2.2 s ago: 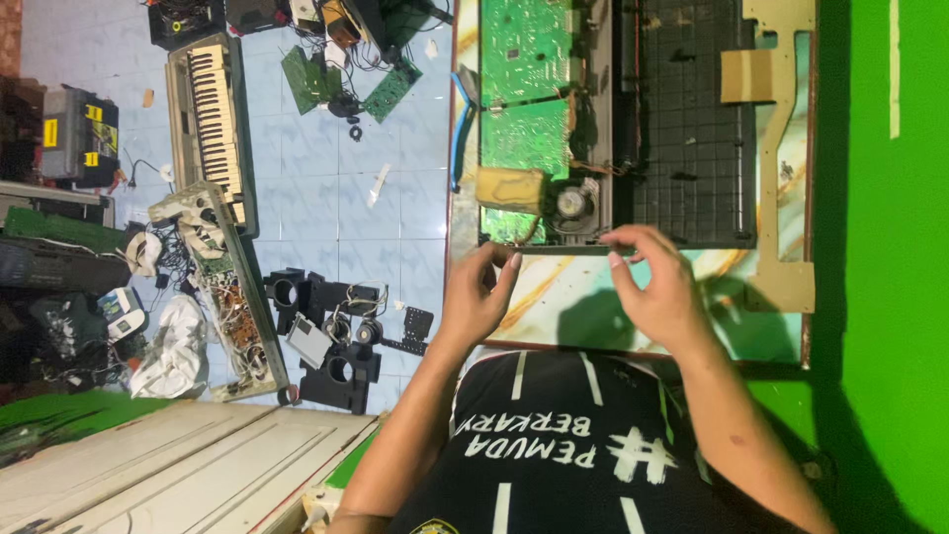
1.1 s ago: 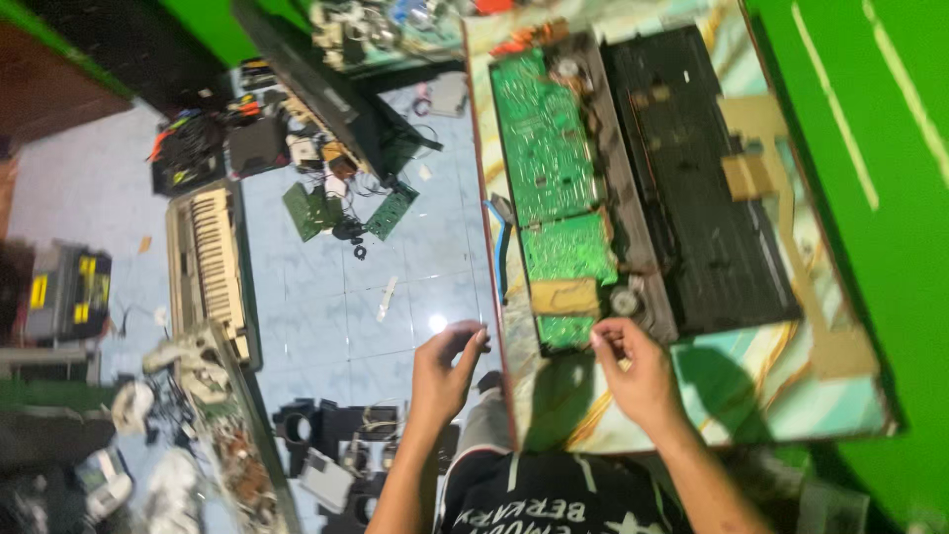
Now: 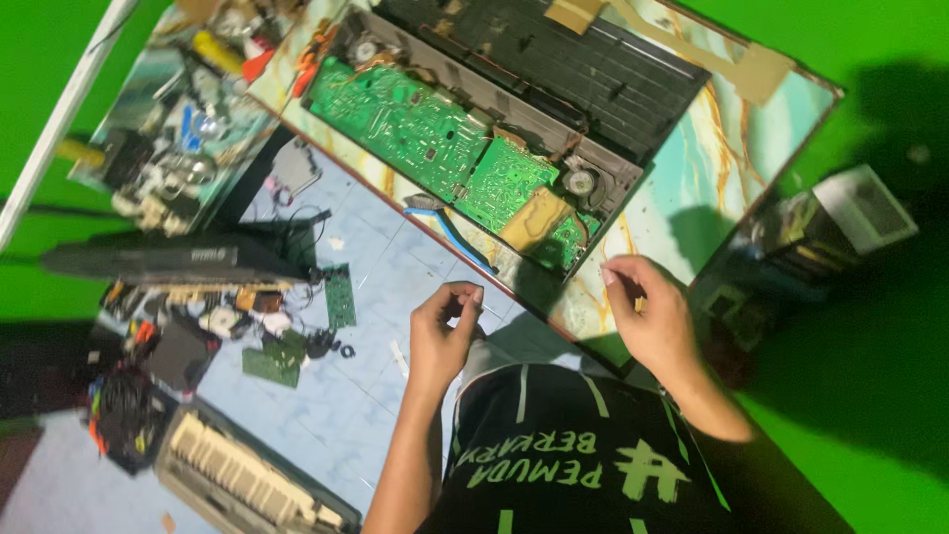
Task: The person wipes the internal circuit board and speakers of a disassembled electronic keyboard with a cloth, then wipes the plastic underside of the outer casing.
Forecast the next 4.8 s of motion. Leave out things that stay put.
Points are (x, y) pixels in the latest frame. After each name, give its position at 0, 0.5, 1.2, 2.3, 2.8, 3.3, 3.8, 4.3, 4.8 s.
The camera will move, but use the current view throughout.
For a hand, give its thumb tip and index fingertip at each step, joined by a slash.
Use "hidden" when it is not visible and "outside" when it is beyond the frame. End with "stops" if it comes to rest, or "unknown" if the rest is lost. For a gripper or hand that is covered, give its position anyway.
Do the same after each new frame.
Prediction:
folded yellow cloth: (535, 221) (535, 221) (535, 221) (556, 268) (587, 288) (580, 294) (524, 301) (541, 319) (545, 291)
left hand: (479, 296)/(477, 299) (415, 261)/(416, 259) (409, 227)/(402, 234) (524, 245)/(540, 230) (494, 239)/(502, 236) (477, 231)/(488, 219) (482, 259)/(500, 236) (494, 263)/(502, 256) (492, 244)/(498, 237)
right hand: (608, 278)/(610, 270) (540, 305)/(545, 303) (551, 286)/(555, 302) (524, 254)/(558, 233) (575, 279)/(607, 259) (573, 287)/(593, 267) (500, 290)/(534, 272) (541, 287)/(544, 290) (526, 271)/(555, 253)

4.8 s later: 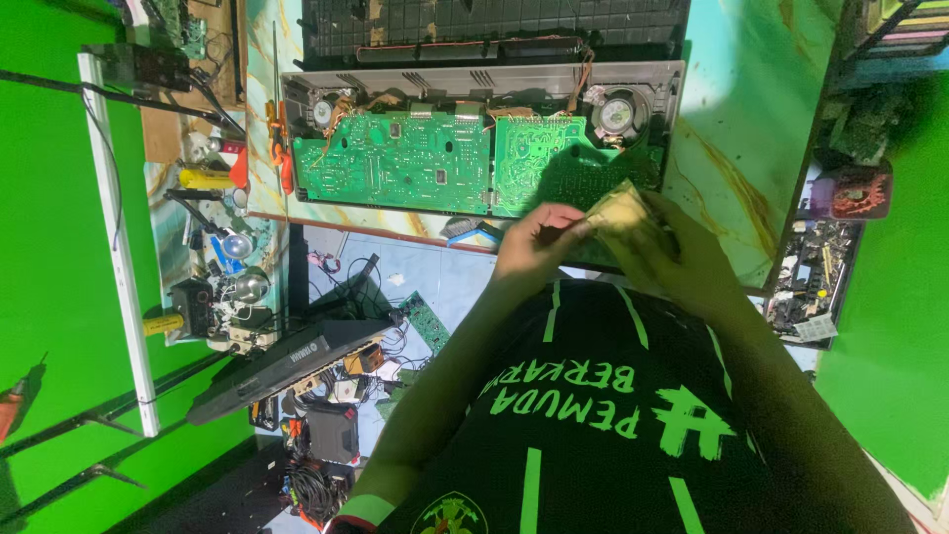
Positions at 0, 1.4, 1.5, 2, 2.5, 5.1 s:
folded yellow cloth: (626, 223) (587, 89) (593, 100) (592, 107) (591, 115) (582, 127)
left hand: (582, 234)/(580, 222) (544, 48)/(530, 49) (551, 47)/(529, 42) (536, 41)/(524, 40) (537, 31)/(519, 27) (511, 16)/(504, 23)
right hand: (635, 238)/(648, 198) (598, 99)/(618, 73) (605, 106)/(623, 84) (606, 115)/(620, 95) (602, 125)/(619, 103) (596, 139)/(615, 120)

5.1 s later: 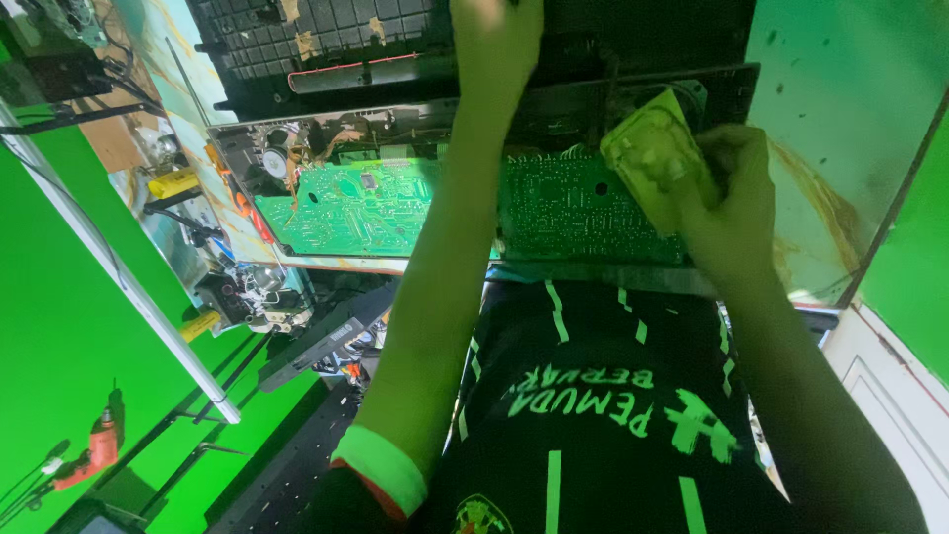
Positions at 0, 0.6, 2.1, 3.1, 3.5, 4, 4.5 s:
folded yellow cloth: (657, 159) (449, 116) (470, 57) (473, 59) (473, 61) (474, 64) (500, 25)
left hand: outside (453, 11)/(449, 8) outside outside outside outside outside
right hand: (675, 171)/(703, 136) outside outside outside outside outside outside

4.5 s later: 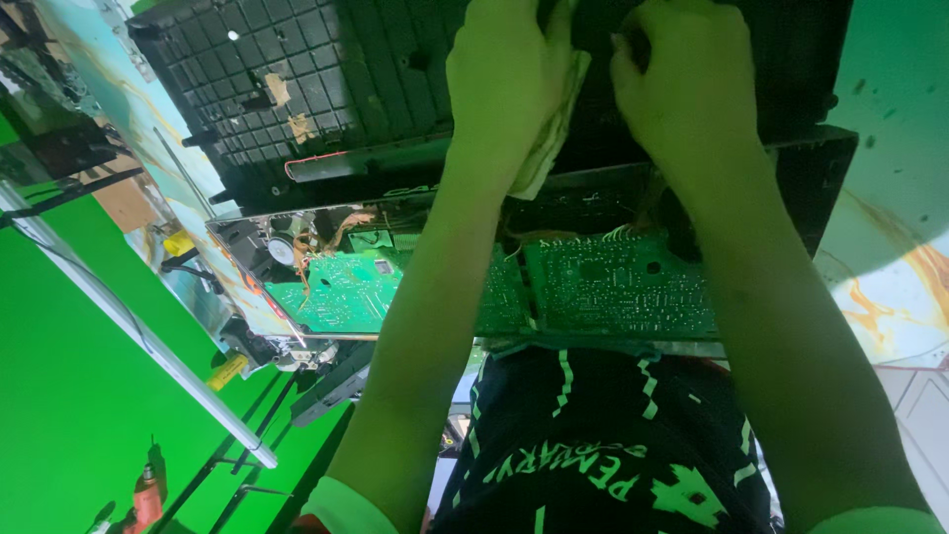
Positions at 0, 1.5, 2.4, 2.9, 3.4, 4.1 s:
folded yellow cloth: (552, 136) (506, 206) (597, 435) (579, 464) (633, 436) (870, 210)
left hand: (568, 1)/(550, 4) (454, 115)/(477, 138) (545, 442)/(551, 397) (532, 480)/(527, 446) (592, 466)/(580, 436) (688, 195)/(683, 132)
right hand: (622, 44)/(634, 39) (673, 132)/(672, 108) (613, 463)/(628, 400) (606, 480)/(611, 431) (637, 458)/(656, 392) (860, 251)/(926, 208)

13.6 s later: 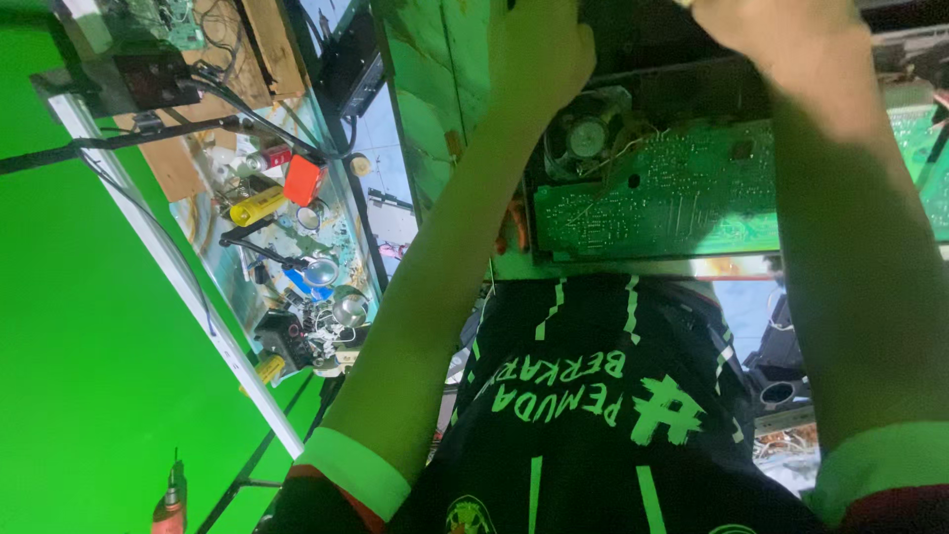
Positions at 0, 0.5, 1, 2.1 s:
folded yellow cloth: hidden hidden outside (666, 147)

